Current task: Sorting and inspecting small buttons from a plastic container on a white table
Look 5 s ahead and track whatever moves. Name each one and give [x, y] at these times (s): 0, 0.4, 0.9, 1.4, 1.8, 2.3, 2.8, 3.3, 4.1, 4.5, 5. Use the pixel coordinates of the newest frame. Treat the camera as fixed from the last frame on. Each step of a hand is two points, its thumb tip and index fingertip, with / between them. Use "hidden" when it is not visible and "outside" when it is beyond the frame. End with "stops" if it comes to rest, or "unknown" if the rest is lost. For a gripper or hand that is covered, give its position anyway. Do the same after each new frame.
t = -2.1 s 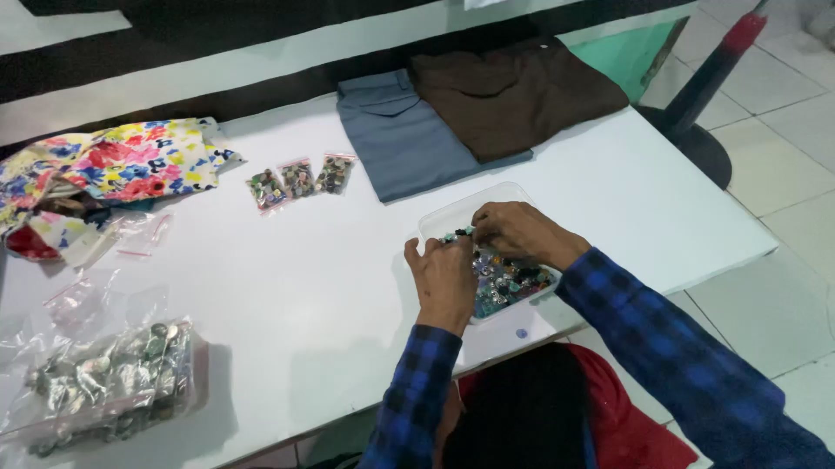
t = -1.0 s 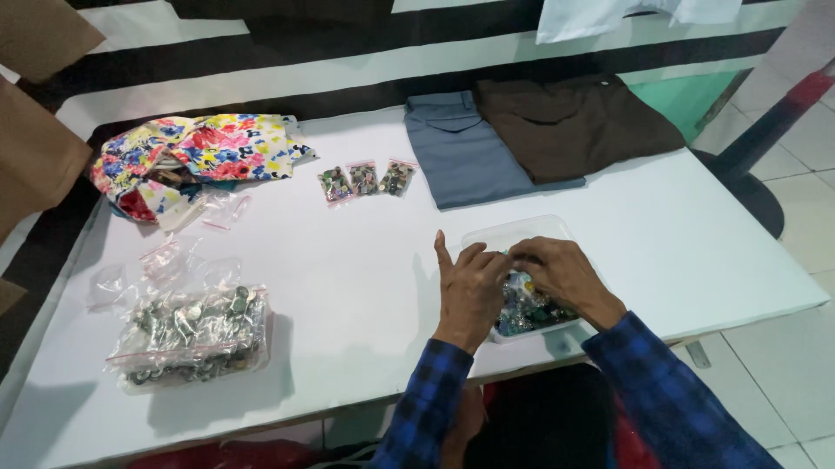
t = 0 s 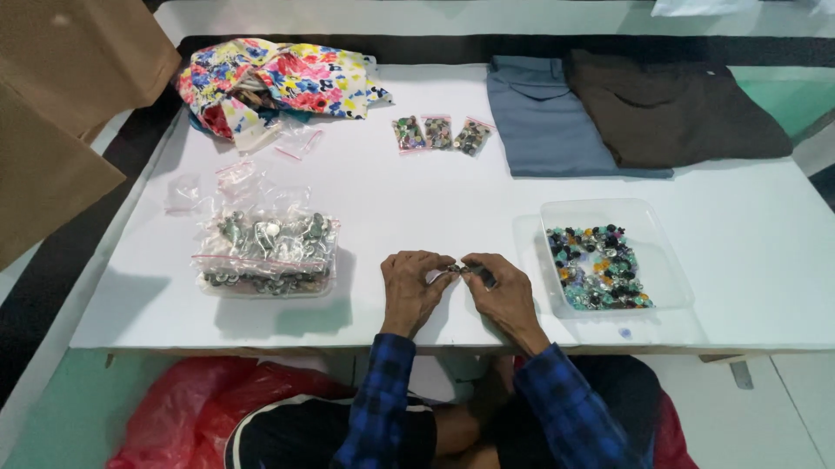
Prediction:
left hand: [455, 275]/[454, 265] [456, 275]/[454, 263] [460, 273]/[454, 254] [469, 278]/[462, 258] [480, 259]/[468, 244] [580, 282]/[585, 275] [577, 266]/[572, 267] [591, 265]/[584, 273] [587, 282]/[597, 260] [581, 289]/[591, 267] [575, 242]/[597, 230]
right hand: [465, 275]/[465, 260] [463, 275]/[465, 257] [469, 279]/[476, 251] [471, 278]/[474, 254] [525, 289]/[526, 270] [605, 286]/[591, 273] [609, 276]/[611, 267] [617, 263]/[596, 253] [614, 269]/[602, 261] [624, 261]/[620, 252] [631, 241]/[612, 237]

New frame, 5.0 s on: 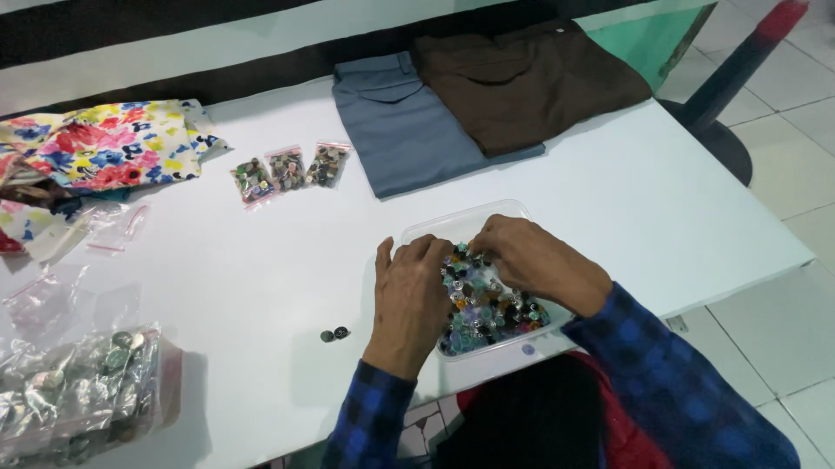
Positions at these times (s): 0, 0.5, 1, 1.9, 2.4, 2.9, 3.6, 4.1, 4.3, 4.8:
silver round button: hidden hidden hidden [465, 266] [465, 254] [319, 349] [325, 332] stops
silver round button: hidden hidden hidden [473, 259] [470, 252] [334, 354] [334, 335] stops
left hand: [429, 274]/[449, 254] [427, 282]/[449, 259] [439, 270]/[452, 261] [462, 278]/[461, 275] [460, 267]/[453, 268] [298, 373]/[288, 367] [302, 368]/[289, 348] [309, 367]/[302, 345] stops
right hand: [491, 253]/[473, 253] [467, 258]/[456, 254] [478, 277]/[468, 272] [473, 267]/[460, 271] [468, 261]/[458, 248] [322, 379]/[304, 370] [315, 367]/[312, 342] [323, 357]/[320, 330] stops

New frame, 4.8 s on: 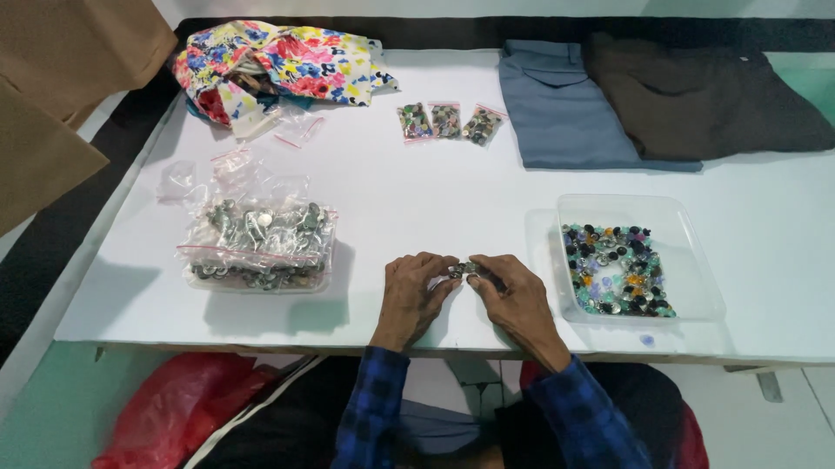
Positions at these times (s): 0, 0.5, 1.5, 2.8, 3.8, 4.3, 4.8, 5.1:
left hand: [457, 283]/[460, 263] [457, 280]/[458, 266] [457, 286]/[453, 262] [461, 292]/[454, 258] [587, 257]/[624, 238] [590, 242]/[620, 224] [590, 237]/[625, 213] [593, 236]/[626, 215]
right hand: [473, 279]/[473, 257] [472, 278]/[470, 259] [470, 279]/[467, 255] [475, 285]/[478, 255] [627, 246]/[613, 242] [649, 259]/[640, 247] [654, 250]/[645, 244] [638, 258]/[631, 251]

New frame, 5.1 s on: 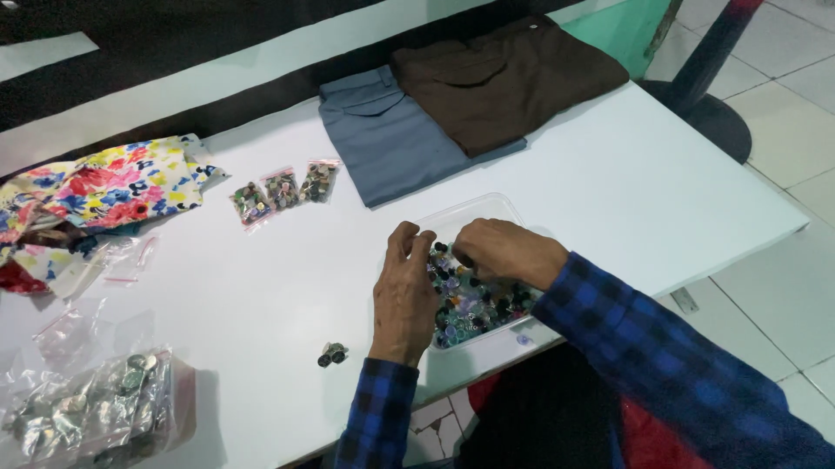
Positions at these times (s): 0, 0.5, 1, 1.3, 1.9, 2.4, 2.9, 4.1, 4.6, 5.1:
gray round metal button: hidden hidden hidden hidden hidden hidden [406, 284] [324, 370] [330, 376] [330, 376]
silver round button: hidden hidden hidden hidden hidden hidden [417, 283] [336, 366] stops
left hand: [417, 269]/[434, 239] [456, 275]/[456, 254] [452, 275]/[457, 264] [455, 273]/[452, 242] [457, 273]/[462, 266] [449, 269]/[459, 261] [376, 311]/[378, 306] [302, 400]/[298, 385] [294, 406]/[279, 386] [423, 284]/[446, 260]
right hand: [477, 266]/[472, 260] [464, 253]/[456, 263] [480, 261]/[479, 255] [474, 251]/[474, 262] [498, 271]/[484, 266] [472, 264]/[457, 254] [396, 310]/[380, 292] [323, 384]/[315, 371] [316, 423]/[310, 396] [481, 303]/[463, 307]

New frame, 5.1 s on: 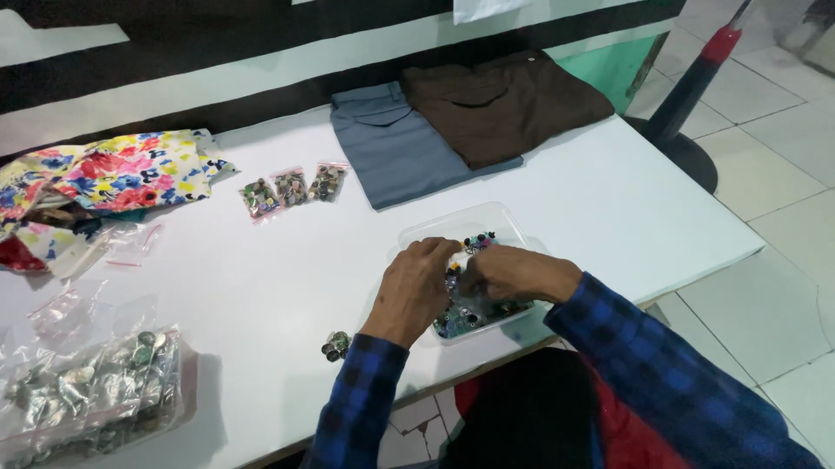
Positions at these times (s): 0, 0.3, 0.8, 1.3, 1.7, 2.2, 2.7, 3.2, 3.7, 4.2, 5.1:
left hand: [438, 270]/[460, 249] [442, 273]/[454, 260] [447, 278]/[450, 279] [446, 273]/[455, 267] [444, 278]/[453, 271] [450, 286]/[462, 259] [464, 277]/[460, 280] [455, 283]/[464, 266] [490, 293]/[473, 274] [487, 309]/[469, 294] [476, 297]/[471, 297]
right hand: [487, 290]/[470, 295] [500, 261]/[492, 263] [497, 259]/[489, 255] [490, 263]/[478, 257] [485, 250]/[475, 244] [489, 268]/[485, 268] [483, 264]/[483, 264] [491, 248]/[480, 242] [487, 251]/[485, 251] [488, 252]/[468, 250] [489, 254]/[469, 251]

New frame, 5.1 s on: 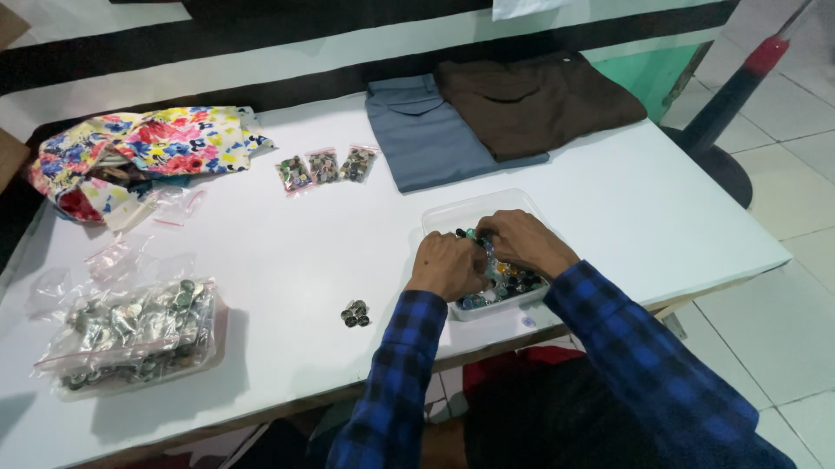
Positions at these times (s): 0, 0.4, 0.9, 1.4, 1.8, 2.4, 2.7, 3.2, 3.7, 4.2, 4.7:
left hand: [480, 275]/[475, 276] [485, 278]/[477, 277] [490, 280]/[477, 276] [489, 280]/[478, 276] [468, 266]/[465, 270] [472, 264]/[472, 259] [471, 263]/[471, 259] [469, 266]/[470, 263] [445, 230]/[452, 227] [445, 232]/[447, 218] [443, 237]/[451, 231]
right hand: [497, 237]/[478, 234] [497, 237]/[479, 233] [492, 235]/[476, 232] [492, 239]/[477, 234] [492, 236]/[477, 233] [492, 236]/[477, 233] [492, 237]/[474, 233] [483, 228]/[470, 225] [505, 273]/[487, 283] [469, 296]/[452, 309] [486, 264]/[474, 257]

